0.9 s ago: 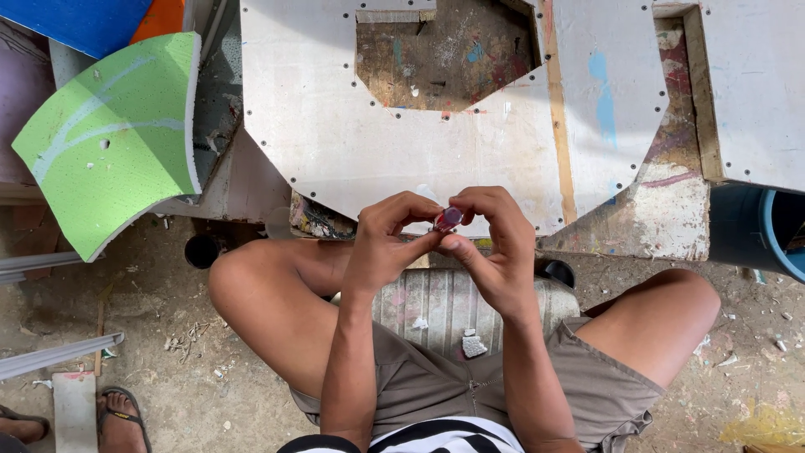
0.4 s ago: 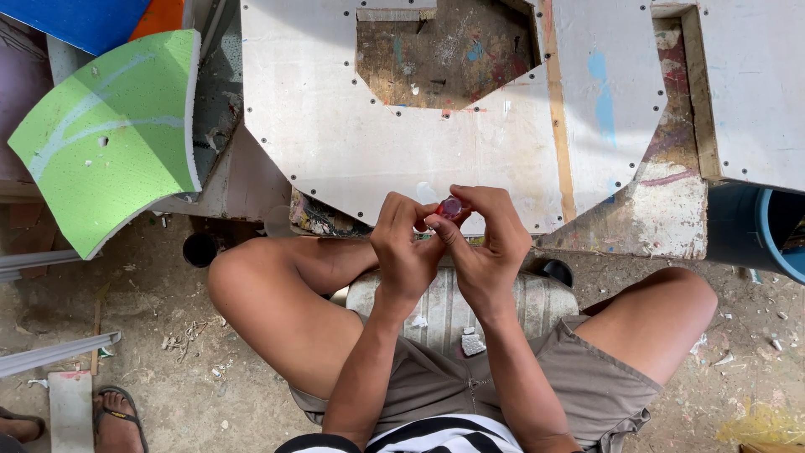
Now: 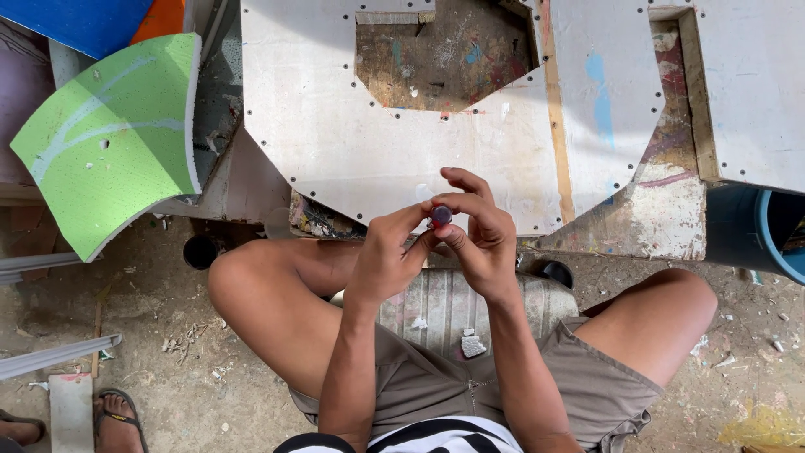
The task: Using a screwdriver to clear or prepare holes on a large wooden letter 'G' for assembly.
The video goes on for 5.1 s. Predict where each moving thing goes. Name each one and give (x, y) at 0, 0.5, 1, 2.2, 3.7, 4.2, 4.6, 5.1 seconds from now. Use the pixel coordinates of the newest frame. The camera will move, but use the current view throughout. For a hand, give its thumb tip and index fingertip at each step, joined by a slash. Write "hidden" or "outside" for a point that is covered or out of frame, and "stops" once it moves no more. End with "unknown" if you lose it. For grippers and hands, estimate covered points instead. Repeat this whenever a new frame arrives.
red-handled screwdriver with purple cap: (440, 219) (443, 211) (443, 214) (440, 217) (452, 223) (445, 215) (432, 236) (436, 230)
left hand: (447, 228)/(443, 222) (459, 214)/(438, 207) (464, 224)/(422, 223) (441, 228)/(446, 213) (441, 232)/(459, 213) (447, 214)/(430, 216) (444, 224)/(443, 202) (439, 231)/(442, 218)
right hand: (438, 227)/(433, 200) (439, 220)/(444, 202) (439, 245)/(442, 200) (459, 210)/(416, 200) (459, 229)/(447, 198) (429, 218)/(433, 195) (417, 259)/(396, 188) (426, 244)/(427, 203)

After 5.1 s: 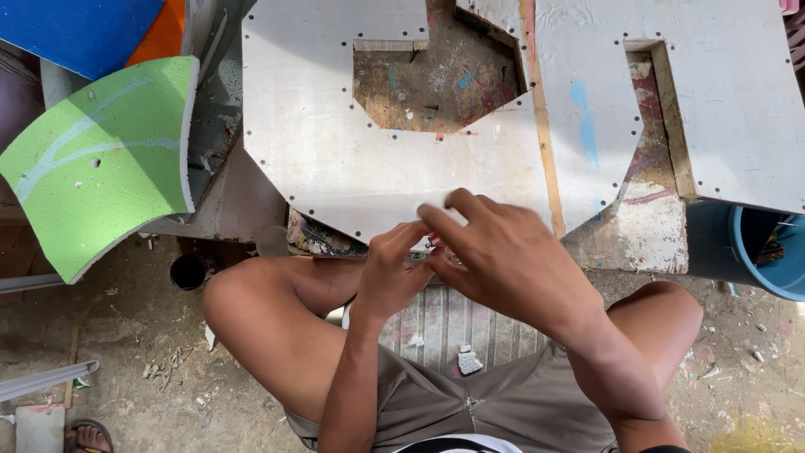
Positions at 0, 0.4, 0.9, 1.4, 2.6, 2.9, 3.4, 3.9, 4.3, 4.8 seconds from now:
red-handled screwdriver with purple cap: (436, 245) (437, 243) (438, 233) (438, 239) (442, 237) (443, 227) (439, 224) (434, 235) (440, 223) (438, 239)
left hand: (439, 247)/(442, 234) (443, 247)/(443, 233) (443, 242)/(450, 225) (433, 246)/(444, 242) (447, 240)/(442, 239) (446, 242)/(445, 236) (439, 240)/(444, 231) (451, 247)/(436, 243) (445, 237)/(447, 219) (428, 254)/(432, 236)
right hand: (428, 259)/(429, 220) (434, 260)/(416, 212) (421, 252)/(467, 233) (426, 249)/(465, 243) (444, 259)/(421, 213) (452, 255)/(440, 242) (447, 259)/(435, 252) (432, 255)/(414, 206) (450, 260)/(410, 204) (455, 259)/(455, 246)

